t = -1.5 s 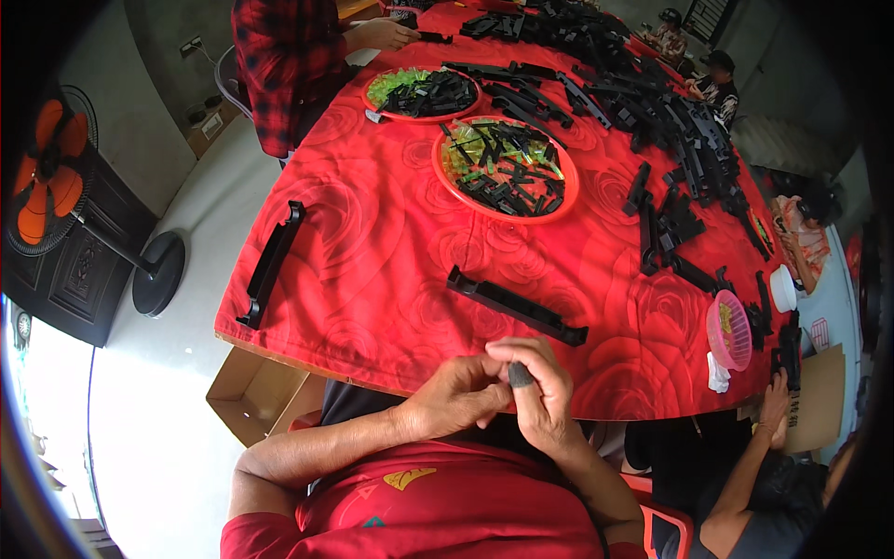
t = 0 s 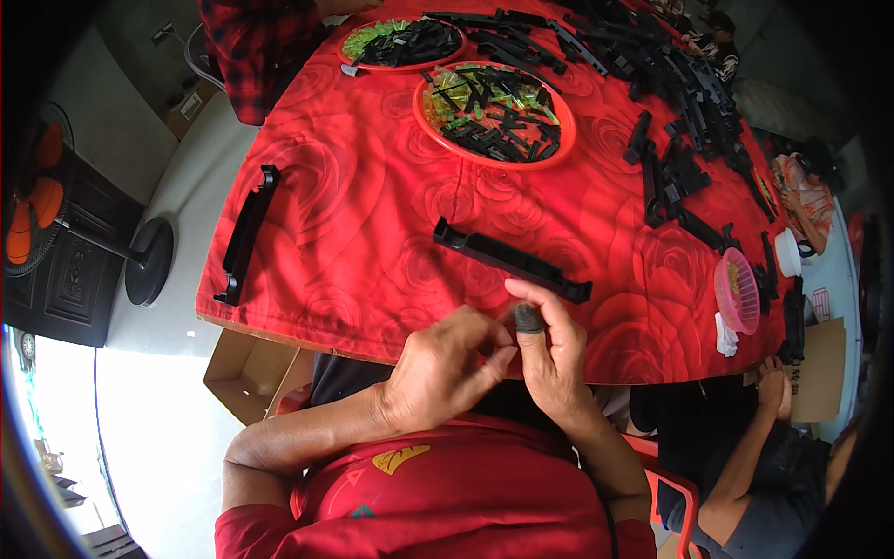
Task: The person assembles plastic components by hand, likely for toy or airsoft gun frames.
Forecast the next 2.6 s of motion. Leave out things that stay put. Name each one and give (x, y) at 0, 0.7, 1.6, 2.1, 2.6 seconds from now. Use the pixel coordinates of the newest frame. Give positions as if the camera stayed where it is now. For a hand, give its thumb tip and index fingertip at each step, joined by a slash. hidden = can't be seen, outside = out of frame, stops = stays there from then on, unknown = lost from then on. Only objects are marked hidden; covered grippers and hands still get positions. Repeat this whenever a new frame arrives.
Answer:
left hand: (508, 357)/(501, 334) (488, 353)/(492, 354) (490, 351)/(489, 339) (502, 357)/(491, 342) (509, 359)/(486, 341)
right hand: (510, 315)/(508, 287) (484, 351)/(499, 297) (508, 338)/(508, 299) (510, 343)/(504, 306) (497, 349)/(499, 308)

